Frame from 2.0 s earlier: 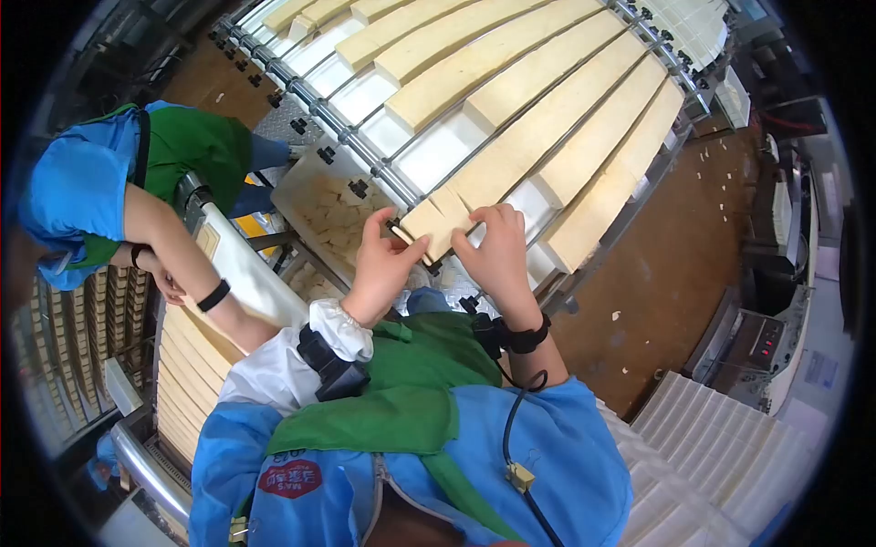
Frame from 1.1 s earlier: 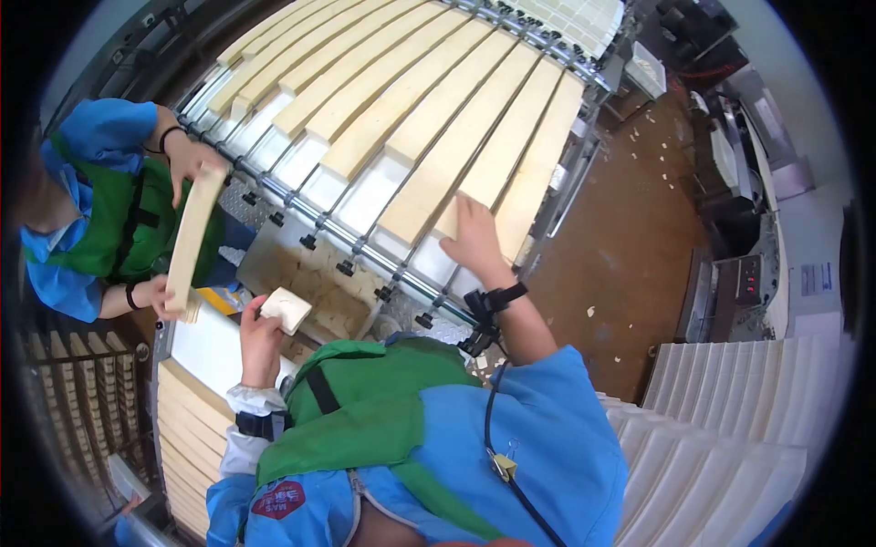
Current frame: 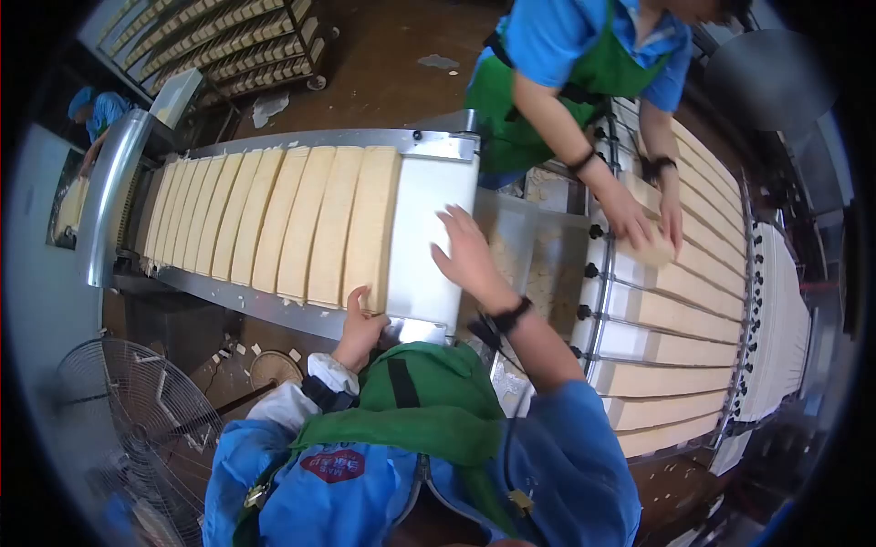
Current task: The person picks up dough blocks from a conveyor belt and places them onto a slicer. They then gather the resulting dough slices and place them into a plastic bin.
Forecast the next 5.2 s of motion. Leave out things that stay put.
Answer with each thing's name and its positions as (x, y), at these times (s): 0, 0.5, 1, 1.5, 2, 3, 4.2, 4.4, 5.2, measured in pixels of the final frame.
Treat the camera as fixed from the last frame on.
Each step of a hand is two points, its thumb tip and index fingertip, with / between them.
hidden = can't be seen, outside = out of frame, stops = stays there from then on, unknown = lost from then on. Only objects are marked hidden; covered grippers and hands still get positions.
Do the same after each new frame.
long dough block: (371, 228) (362, 237) (419, 238) (513, 291) (631, 347) (626, 347) (627, 422) (628, 421) (633, 413)
dough end slice: hidden hidden hidden hidden hidden (575, 328) (559, 327) (541, 304) hidden
long dough block: hidden hidden hidden hidden hidden hidden (387, 249) (387, 249) (368, 237)
left hand: (388, 320)/(365, 288) (371, 320)/(356, 287) (404, 312)/(384, 270) (438, 306)/(441, 271) (572, 360)/(584, 317) (571, 338)/(588, 310) (555, 340)/(557, 309) (531, 336)/(529, 304) (374, 320)/(350, 282)
right hand: (435, 246)/(441, 213) (371, 194)/(380, 170) (451, 194)/(478, 178) (538, 311)/(547, 281) (638, 357)/(650, 329) (584, 349)/(629, 326) (589, 412)/(635, 410) (588, 410)/(635, 404) (391, 223)/(391, 195)

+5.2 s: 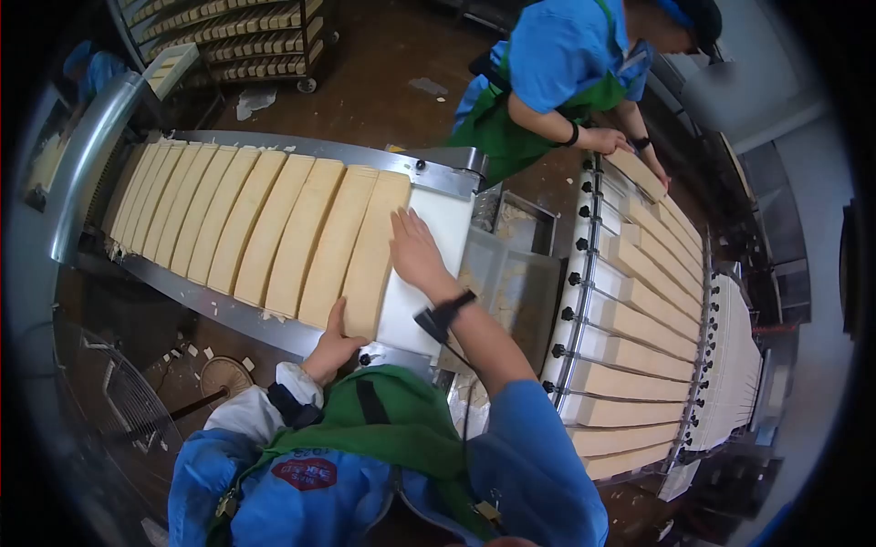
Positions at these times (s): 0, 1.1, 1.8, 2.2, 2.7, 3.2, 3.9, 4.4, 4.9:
long dough block: (374, 256) (420, 266) (558, 331) (596, 336) (595, 336) (573, 329) (566, 476) (581, 469) (576, 471)
dough end slice: hidden hidden hidden hidden hidden (540, 309) hidden hidden (559, 413)
left hand: (365, 340)/(340, 297) (384, 328)/(361, 288) (494, 332)/(497, 295) (576, 342)/(584, 299) (565, 317)/(556, 292) (537, 315)/(545, 300) (547, 474)/(547, 470) (555, 471)/(556, 469) (557, 408)/(558, 401)
right hand: (392, 243)/(396, 213) (446, 228)/(476, 214) (582, 349)/(597, 327) (612, 339)/(615, 329) (597, 343)/(608, 347) (590, 337)/(602, 335) (584, 473)/(588, 470) (592, 460)/(614, 467) (598, 475)/(602, 473)

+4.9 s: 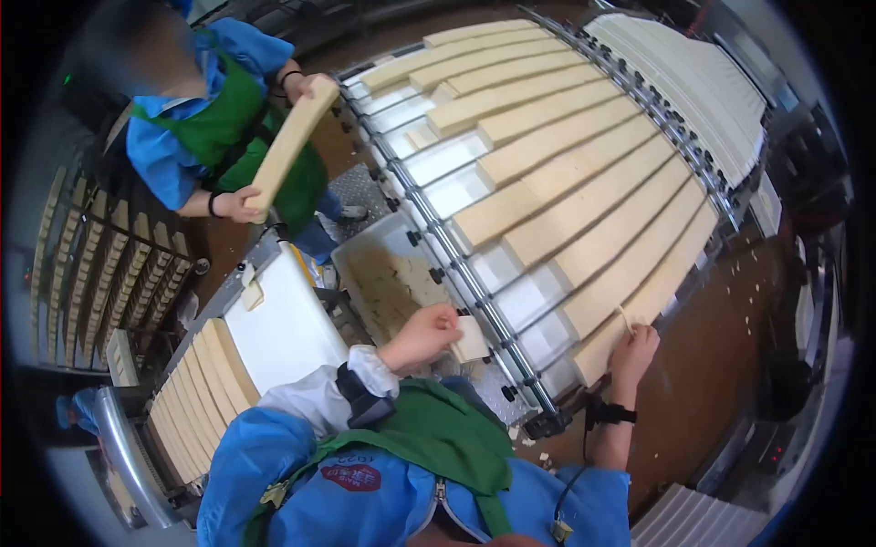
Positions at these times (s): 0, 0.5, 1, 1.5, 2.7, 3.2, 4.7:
long dough block: (602, 350) (602, 350) (601, 342) (620, 334) hidden hidden hidden
dough end slice: (469, 339) (423, 332) (410, 349) hidden hidden hidden hidden
thin dough slice: (626, 320) (527, 332) (411, 332) hidden hidden hidden hidden
long dough block: (230, 364) (230, 364) (230, 364) (230, 364) (230, 364) (232, 385) (292, 352)
left hand: (461, 337)/(455, 331) (407, 330)/(417, 317) (410, 344)/(414, 334) (356, 338)/(331, 301) (299, 409)/(282, 395) (271, 438)/(251, 425) (282, 397)/(262, 378)
right hand: (633, 332)/(636, 326) (545, 336)/(549, 326) (578, 371)/(619, 327) (586, 363)/(615, 324) (323, 344)/(312, 325) (207, 357)/(198, 335) (315, 328)/(300, 315)

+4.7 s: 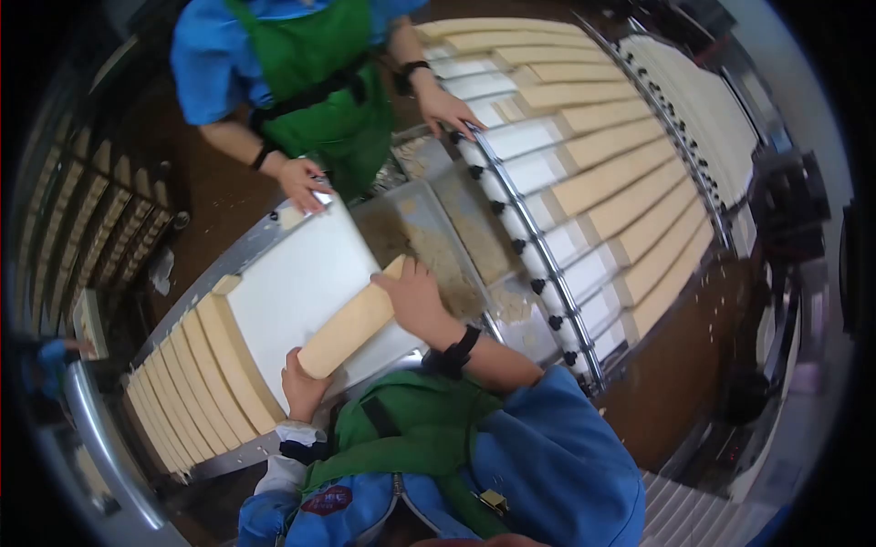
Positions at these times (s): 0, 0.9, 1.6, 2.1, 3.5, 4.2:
long dough block: (353, 320) (538, 162) (509, 176) (583, 235) (595, 229) (595, 233)
left hand: (330, 372)/(303, 351) (514, 173)/(475, 145) (471, 194)/(468, 171) (559, 250)/(558, 228) (386, 343)/(366, 331) (366, 368)/(351, 355)
right hand: (395, 292)/(377, 277) (541, 165)/(553, 153) (521, 181)/(537, 155) (590, 243)/(599, 220) (555, 240)/(578, 219) (512, 265)/(548, 240)

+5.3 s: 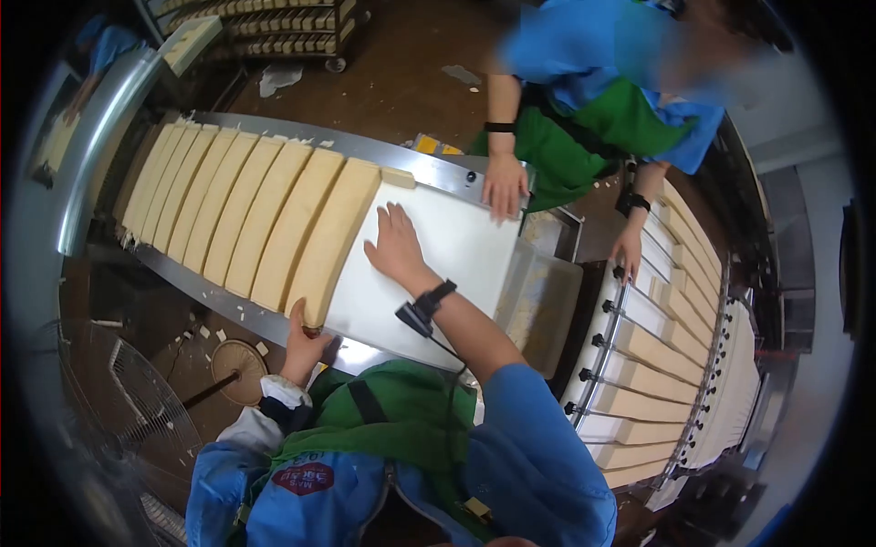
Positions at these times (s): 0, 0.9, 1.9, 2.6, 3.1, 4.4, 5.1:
long dough block: (334, 242) (361, 253) (580, 421) (619, 441) (602, 439) (636, 410) (631, 408)
left hand: (328, 338)/(303, 301) (335, 320)/(324, 285) (530, 429)/(547, 393) (591, 450)/(596, 419) (580, 432)/(587, 409) (516, 371)/(514, 346) (518, 376)/(520, 360)
right hand: (368, 242)/(382, 207) (375, 198)/(400, 182) (597, 435)/(618, 415) (628, 445)/(644, 433) (592, 446)/(606, 444) (596, 393)/(635, 391) (600, 388)/(608, 390)

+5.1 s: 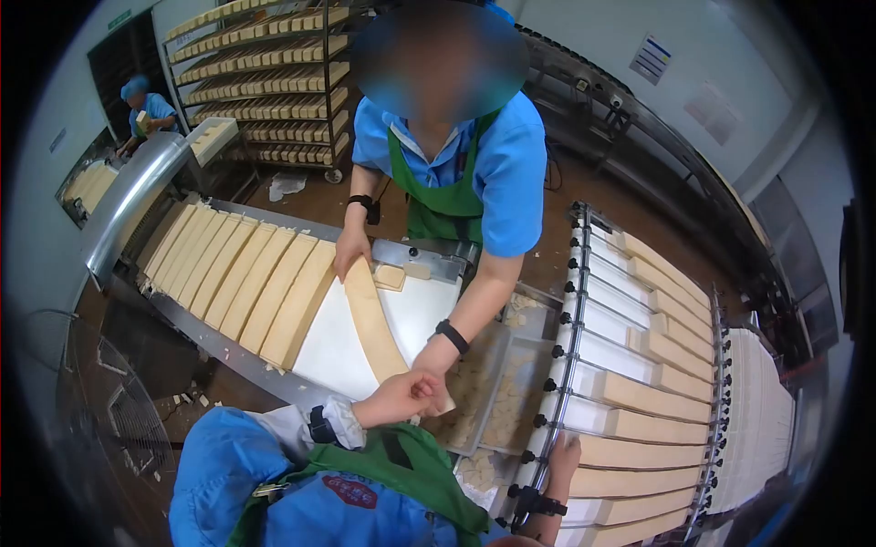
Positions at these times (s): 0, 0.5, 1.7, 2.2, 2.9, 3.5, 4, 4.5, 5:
long dough block: (300, 305) (300, 305) (304, 282) (377, 338) (581, 513) (621, 523) (608, 527) (602, 499) (585, 481)
dough end slice: hidden hidden hidden hidden hidden hidden (521, 514) (509, 432) hidden
left hand: (431, 400)/(434, 386) (377, 385)/(380, 366) (295, 362)/(287, 334) (319, 373)/(319, 335) (501, 533)/(515, 507) (536, 521)/(540, 496) (524, 519)/(545, 498) (483, 439)/(503, 409) (454, 426)/(461, 404)
right hand: (559, 434)/(574, 437) (546, 414)/(564, 406) (332, 267)/(352, 254) (406, 358)/(410, 332) (571, 528)/(586, 505) (555, 533)/(565, 531) (539, 522)/(576, 514) (556, 487)/(591, 480) (545, 480)/(589, 470)

